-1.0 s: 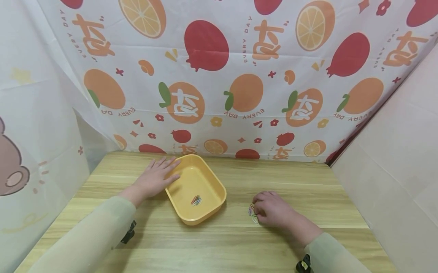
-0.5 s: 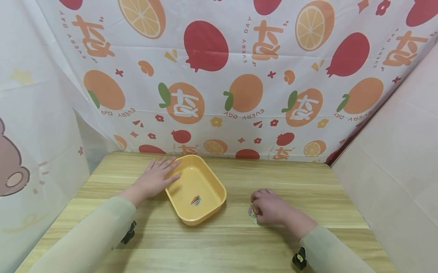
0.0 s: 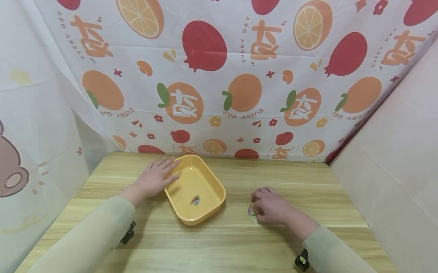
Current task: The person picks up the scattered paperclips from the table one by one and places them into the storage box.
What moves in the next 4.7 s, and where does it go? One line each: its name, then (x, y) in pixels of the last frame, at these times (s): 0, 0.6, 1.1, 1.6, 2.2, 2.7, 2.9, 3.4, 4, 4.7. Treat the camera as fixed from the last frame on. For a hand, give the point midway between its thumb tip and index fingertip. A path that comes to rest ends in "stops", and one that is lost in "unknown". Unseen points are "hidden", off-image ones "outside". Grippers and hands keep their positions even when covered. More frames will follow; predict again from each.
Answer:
dark green paperclip: (254, 215) (255, 215) (256, 213) (254, 210) (249, 203) (242, 194) (237, 190) (219, 186) (198, 194) (195, 200)
right hand: (250, 217) (247, 215) (246, 214) (245, 211) (240, 204) (232, 195) (227, 191) (209, 187) (187, 195) (183, 198)

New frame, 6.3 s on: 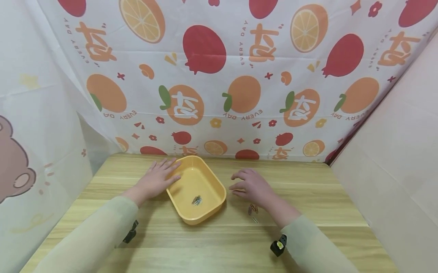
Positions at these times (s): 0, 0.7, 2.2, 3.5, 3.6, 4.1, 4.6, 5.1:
pale green paperclip: (255, 219) (255, 219) (254, 219) (254, 216) (254, 215) (250, 205) (239, 192) (222, 184)
right hand: (219, 192) (241, 208) (244, 224) (244, 220) (244, 219) (241, 207) (229, 194) (211, 185)

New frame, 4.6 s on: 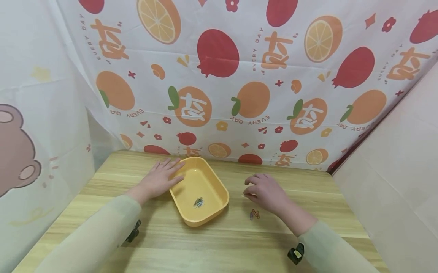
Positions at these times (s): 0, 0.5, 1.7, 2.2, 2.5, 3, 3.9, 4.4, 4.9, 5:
pale green paperclip: (244, 197) (228, 188) (199, 201) (199, 202) (200, 203) (200, 203) (200, 203) hidden hidden hidden
right hand: (234, 198) (216, 189) (190, 202) (188, 201) (187, 199) (191, 195) (226, 200) (245, 210) (248, 214) (248, 215)

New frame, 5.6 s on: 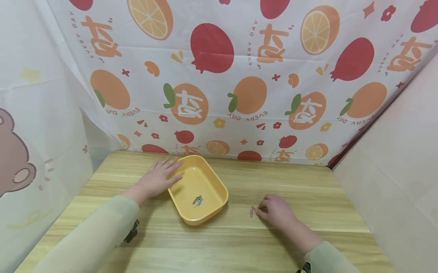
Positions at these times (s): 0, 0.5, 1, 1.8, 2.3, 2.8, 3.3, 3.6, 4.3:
orange paperclip: (258, 209) (259, 209) (260, 209) (259, 210) (259, 211) (260, 208) (260, 201) (254, 194) (232, 182)
right hand: (247, 213) (249, 213) (250, 212) (251, 212) (250, 213) (251, 212) (249, 204) (244, 197) (221, 185)

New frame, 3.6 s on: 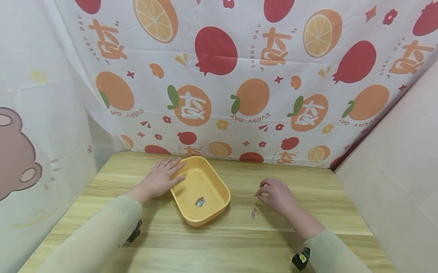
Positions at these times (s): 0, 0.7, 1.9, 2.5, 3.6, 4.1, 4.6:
orange paperclip: (257, 195) (235, 183) (200, 199) (200, 199) (201, 201) hidden hidden
right hand: (246, 198) (223, 186) (189, 201) (187, 198) (230, 199) (252, 210) (247, 211)

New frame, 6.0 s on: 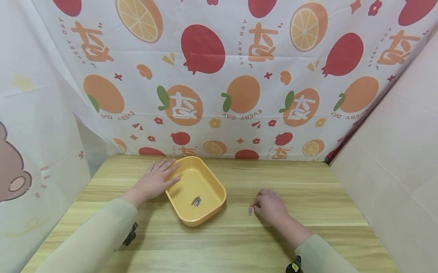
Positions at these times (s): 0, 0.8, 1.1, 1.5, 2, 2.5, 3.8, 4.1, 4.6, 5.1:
red paperclip: (253, 206) (253, 203) (252, 199) (247, 191) (230, 183) (205, 187) (196, 201) stops
right hand: (243, 209) (242, 203) (241, 200) (236, 193) (219, 185) (194, 189) (185, 198) (191, 197) (214, 194) (236, 203)

